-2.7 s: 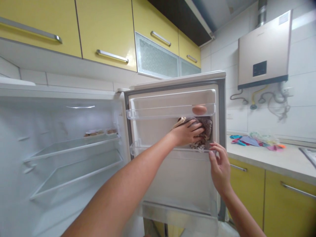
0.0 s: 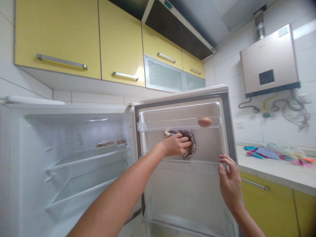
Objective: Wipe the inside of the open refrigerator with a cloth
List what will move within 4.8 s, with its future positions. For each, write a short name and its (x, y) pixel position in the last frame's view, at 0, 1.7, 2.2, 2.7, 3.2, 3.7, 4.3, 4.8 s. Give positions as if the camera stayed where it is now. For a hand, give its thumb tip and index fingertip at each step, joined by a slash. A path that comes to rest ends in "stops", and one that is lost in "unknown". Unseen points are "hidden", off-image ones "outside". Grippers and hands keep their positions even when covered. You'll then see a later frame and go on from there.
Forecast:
brown patterned cloth: (184, 142) (200, 133) (190, 134) (135, 130) (176, 123) (205, 120) (156, 123) (171, 124)
left hand: (185, 149)/(186, 151) (197, 123)/(202, 125) (184, 127)/(186, 127) (144, 131)/(140, 128) (181, 141)/(187, 123) (203, 134)/(220, 128) (153, 126)/(155, 120) (169, 129)/(170, 120)
right hand: (220, 166)/(218, 161) (225, 120)/(215, 115) (226, 120)/(216, 116) (223, 122)/(215, 115) (226, 122)/(220, 112) (225, 123)/(223, 112) (219, 121)/(214, 115) (163, 118)/(161, 114)

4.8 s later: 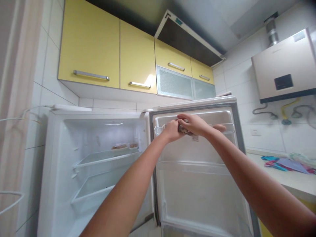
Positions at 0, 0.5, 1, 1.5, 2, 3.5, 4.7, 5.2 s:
brown patterned cloth: (186, 129) (184, 131) (171, 126) (175, 127) (201, 126) (177, 127) (186, 127) (167, 122)
left hand: (184, 133)/(184, 125) (158, 139)/(161, 127) (158, 140)/(160, 127) (159, 141)/(160, 127) (158, 140)/(161, 127) (156, 139)/(161, 125) (157, 141)/(160, 126) (158, 145)/(159, 127)
right hand: (179, 123)/(176, 119) (182, 128)/(181, 126) (172, 125)/(168, 122) (173, 126)/(169, 123) (198, 124)/(192, 121) (174, 129)/(170, 128) (184, 128)/(178, 129) (162, 120)/(161, 118)

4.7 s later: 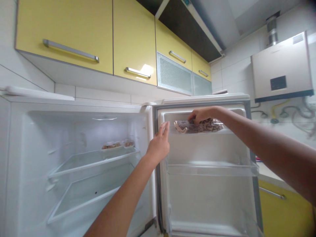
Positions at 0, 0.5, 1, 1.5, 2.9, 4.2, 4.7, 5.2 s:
brown patterned cloth: (198, 125) (177, 118) (105, 213) outside outside (137, 223) (125, 220) outside
right hand: (197, 126)/(188, 126) (171, 116)/(169, 114) (124, 201)/(117, 186) unknown

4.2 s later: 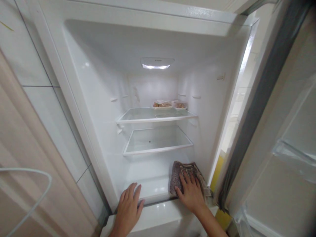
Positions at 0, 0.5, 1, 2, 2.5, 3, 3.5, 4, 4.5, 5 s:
brown patterned cloth: (189, 179) (175, 170) (146, 175) (183, 169) (176, 151) (178, 158) (180, 166) (173, 179) (162, 177) (184, 173)
right hand: (177, 186)/(180, 174) (164, 173)/(167, 165) (132, 189)/(132, 178) (172, 171)/(176, 163) (168, 153)/(170, 148) unknown

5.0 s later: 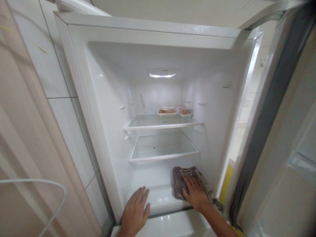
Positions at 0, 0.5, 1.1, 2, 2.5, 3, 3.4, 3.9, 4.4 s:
brown patterned cloth: (191, 182) (192, 185) (185, 168) (187, 189) (183, 180) (179, 185) (165, 189) (192, 182) (161, 182)
left hand: (148, 204)/(149, 191) (148, 204)/(149, 191) (147, 205)/(149, 191) (147, 203)/(149, 191) (147, 203)/(149, 190) (146, 203)/(149, 191) (142, 202)/(145, 191) (143, 202)/(145, 191) (143, 204)/(142, 190)
right hand: (184, 189)/(183, 177) (182, 190)/(182, 178) (175, 169)/(175, 162) (180, 200)/(178, 186) (174, 185)/(174, 177) (168, 193)/(168, 183) (151, 203)/(153, 190) (181, 184)/(184, 176) (148, 188)/(151, 179)

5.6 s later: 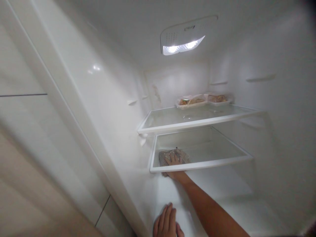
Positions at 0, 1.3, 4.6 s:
brown patterned cloth: (173, 159) (186, 198) hidden
right hand: (164, 167)/(165, 159) (177, 226)/(173, 202) (225, 204)/(218, 192)

